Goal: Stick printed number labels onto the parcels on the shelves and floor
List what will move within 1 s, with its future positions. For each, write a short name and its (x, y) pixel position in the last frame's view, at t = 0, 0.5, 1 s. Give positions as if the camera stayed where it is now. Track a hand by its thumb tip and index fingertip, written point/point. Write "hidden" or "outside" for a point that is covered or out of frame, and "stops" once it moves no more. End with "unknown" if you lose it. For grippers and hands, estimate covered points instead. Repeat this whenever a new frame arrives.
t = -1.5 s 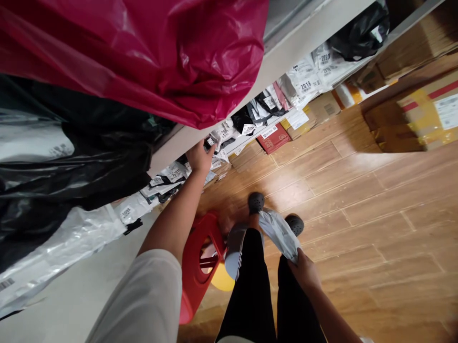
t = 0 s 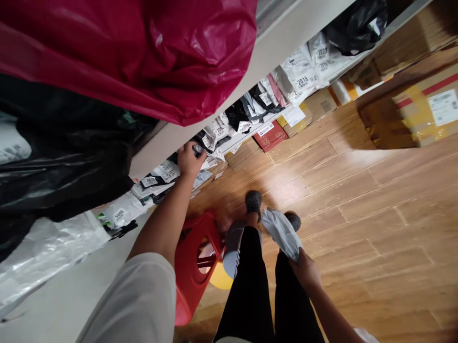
left hand: (203, 152)/(198, 145) (218, 156)/(215, 158) (212, 160)/(213, 163)

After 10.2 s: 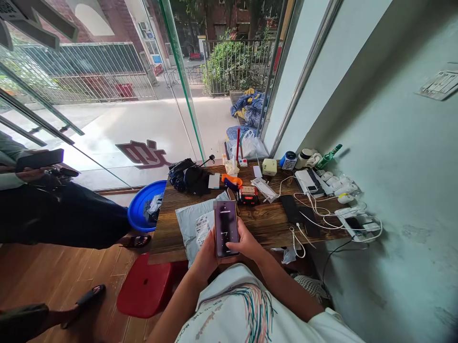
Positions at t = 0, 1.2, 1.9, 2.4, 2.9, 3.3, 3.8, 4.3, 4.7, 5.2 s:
smartphone: (226, 229) (222, 230) (223, 234) (224, 238) (221, 237) stops
left hand: (213, 229)/(222, 221) (207, 232)/(216, 224) (207, 234)/(218, 226) (210, 238)/(219, 227) (206, 237)/(215, 227) (209, 239)/(213, 226) (221, 272)/(211, 228) (221, 272)/(209, 229) (221, 273)/(210, 230) (215, 268)/(213, 229)
right hand: (226, 243)/(228, 218) (226, 232)/(225, 219) (232, 223)/(226, 225) (234, 220)/(230, 231) (230, 232)/(221, 226) (231, 230)/(219, 227) (237, 228)/(219, 226) (237, 229)/(219, 226) (237, 230)/(220, 227) (225, 241)/(225, 231)

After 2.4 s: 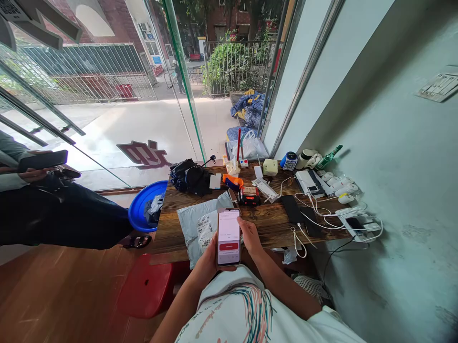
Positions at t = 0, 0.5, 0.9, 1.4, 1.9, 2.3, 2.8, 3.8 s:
left hand: (214, 237)/(222, 226) (210, 237)/(219, 226) (213, 238)/(216, 226) (226, 270)/(215, 227) (226, 271)/(213, 229) (226, 271)/(213, 229) (220, 267)/(216, 229) (218, 266)/(215, 228)
right hand: (238, 219)/(233, 230) (234, 232)/(225, 226) (235, 229)/(223, 227) (241, 227)/(223, 225) (241, 229)/(223, 226) (242, 230)/(224, 227) (230, 241)/(229, 230) (232, 233)/(226, 232)

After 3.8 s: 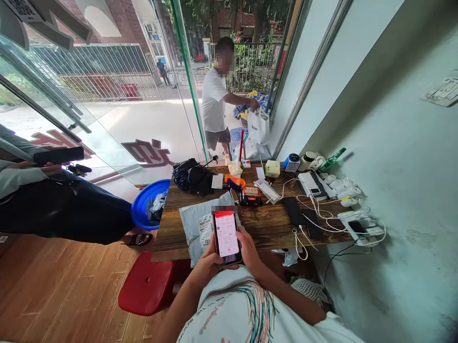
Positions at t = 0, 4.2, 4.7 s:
small white labeled parcel: (206, 230) hidden (172, 230)
smartphone: (227, 235) (210, 235) (213, 238)
right hand: (235, 232)/(228, 231) (213, 225)/(213, 224) (218, 218)/(212, 226)

